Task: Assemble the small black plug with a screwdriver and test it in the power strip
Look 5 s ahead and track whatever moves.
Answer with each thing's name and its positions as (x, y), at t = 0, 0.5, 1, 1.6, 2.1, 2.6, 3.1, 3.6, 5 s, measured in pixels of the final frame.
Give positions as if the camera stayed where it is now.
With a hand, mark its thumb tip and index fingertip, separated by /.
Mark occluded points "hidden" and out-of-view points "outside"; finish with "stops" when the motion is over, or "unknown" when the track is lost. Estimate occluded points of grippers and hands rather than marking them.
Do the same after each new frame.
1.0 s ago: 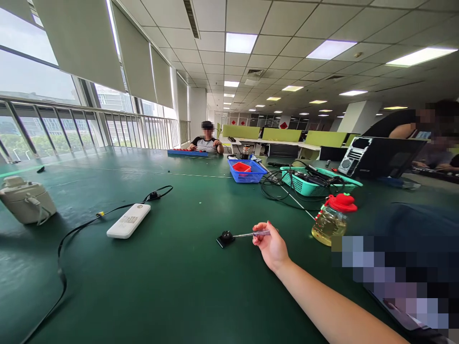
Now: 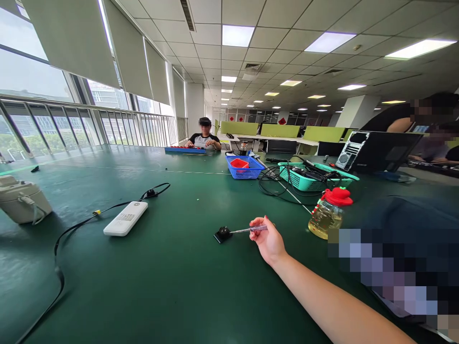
clear-handled screwdriver: (250, 229) (250, 231) (254, 227) (253, 226) (246, 247) (239, 262) (235, 268) (238, 257) (236, 265)
right hand: (264, 215)/(257, 222) (264, 215)/(257, 220) (265, 216)/(259, 219) (253, 224)/(254, 222) (240, 248)/(236, 247) (237, 263)/(227, 265) (238, 276)/(229, 276) (235, 257)/(230, 255) (232, 267)/(232, 268)

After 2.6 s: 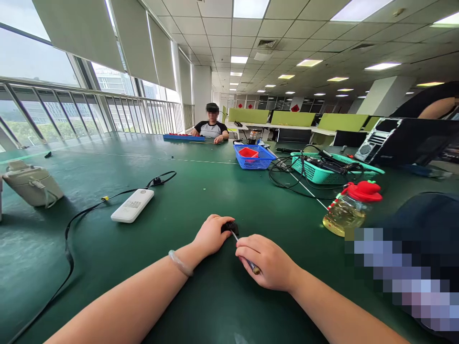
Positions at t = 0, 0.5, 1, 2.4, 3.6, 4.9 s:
right hand: (244, 257)/(234, 259) (245, 269)/(235, 268) (243, 251)/(237, 249) (238, 260)/(239, 261) (237, 262)/(241, 263) (240, 252)/(239, 258)

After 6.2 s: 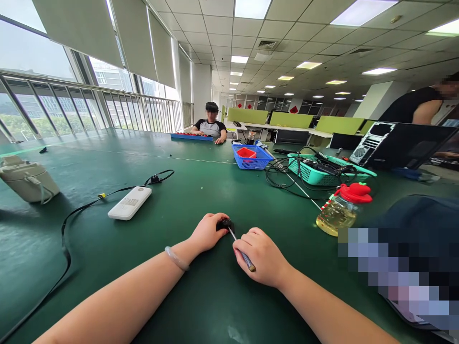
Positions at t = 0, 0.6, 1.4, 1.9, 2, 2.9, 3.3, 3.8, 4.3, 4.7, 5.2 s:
clear-handled screwdriver: (243, 251) (243, 250) (244, 248) (253, 234) (255, 230) (252, 219) stops
right hand: (238, 249)/(237, 255) (238, 248)/(237, 254) (239, 245)/(238, 250) (245, 231)/(245, 237) (247, 226)/(247, 233) (255, 214)/(253, 214) (253, 209)/(258, 211) (253, 211)/(252, 213) (255, 210)/(255, 213) stops

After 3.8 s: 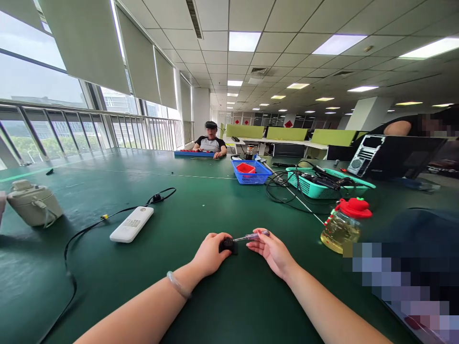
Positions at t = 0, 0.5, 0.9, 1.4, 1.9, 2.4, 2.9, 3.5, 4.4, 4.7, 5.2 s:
clear-handled screwdriver: (251, 236) (252, 237) (253, 236) (253, 236) (254, 237) (255, 237) (254, 239) (261, 241) (252, 244) (256, 240) (250, 244)
right hand: (256, 230)/(256, 231) (258, 229)/(259, 232) (260, 229)/(260, 232) (261, 229)/(261, 232) (261, 229)/(261, 232) (261, 229)/(262, 232) (260, 231)/(260, 233) (267, 230)/(265, 233) (251, 244)/(250, 244) (256, 238)/(256, 238) (249, 245)/(247, 246)

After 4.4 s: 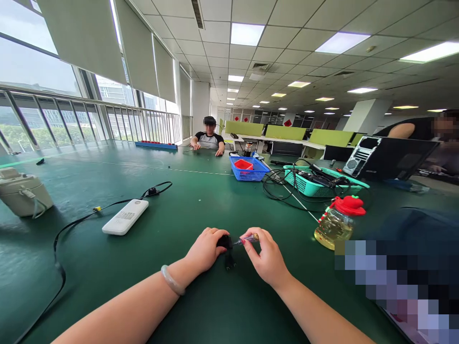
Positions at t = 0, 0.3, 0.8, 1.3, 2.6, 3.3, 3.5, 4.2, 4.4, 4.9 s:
clear-handled screwdriver: (247, 239) (251, 234) (244, 238) (236, 253) (259, 236) (252, 249) (250, 249) (247, 246) (249, 244) (252, 242)
black plug housing: (224, 243) (225, 243) (224, 240) (224, 242) (224, 241) (224, 241) (224, 241) (222, 248) (223, 247) (215, 256)
left hand: (224, 248)/(229, 235) (224, 248)/(229, 236) (224, 248)/(229, 236) (222, 247)/(228, 236) (214, 232)/(224, 222) (218, 235)/(218, 228) (226, 241)/(226, 228) (230, 252)/(229, 245) (227, 249)/(230, 245) (220, 259)/(219, 255)
right hand: (246, 238)/(244, 239) (251, 233)/(251, 233) (244, 240)/(242, 240) (231, 253)/(229, 254) (260, 233)/(259, 227) (256, 225)/(253, 228) (254, 226)/(251, 229) (253, 226)/(250, 228) (254, 227)/(251, 227) (258, 226)/(255, 225)

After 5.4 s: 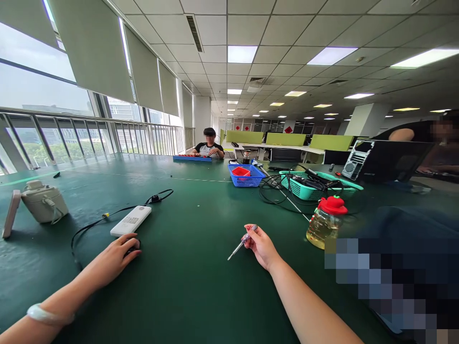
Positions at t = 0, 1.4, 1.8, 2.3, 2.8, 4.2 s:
black plug housing: (132, 248) (125, 242) (127, 243) (125, 243) (126, 242) (129, 243)
left hand: (141, 249)/(140, 250) (124, 229)/(129, 228) (126, 232)/(126, 232) (120, 235)/(129, 234) (124, 235)/(126, 236) (127, 241)/(135, 233)

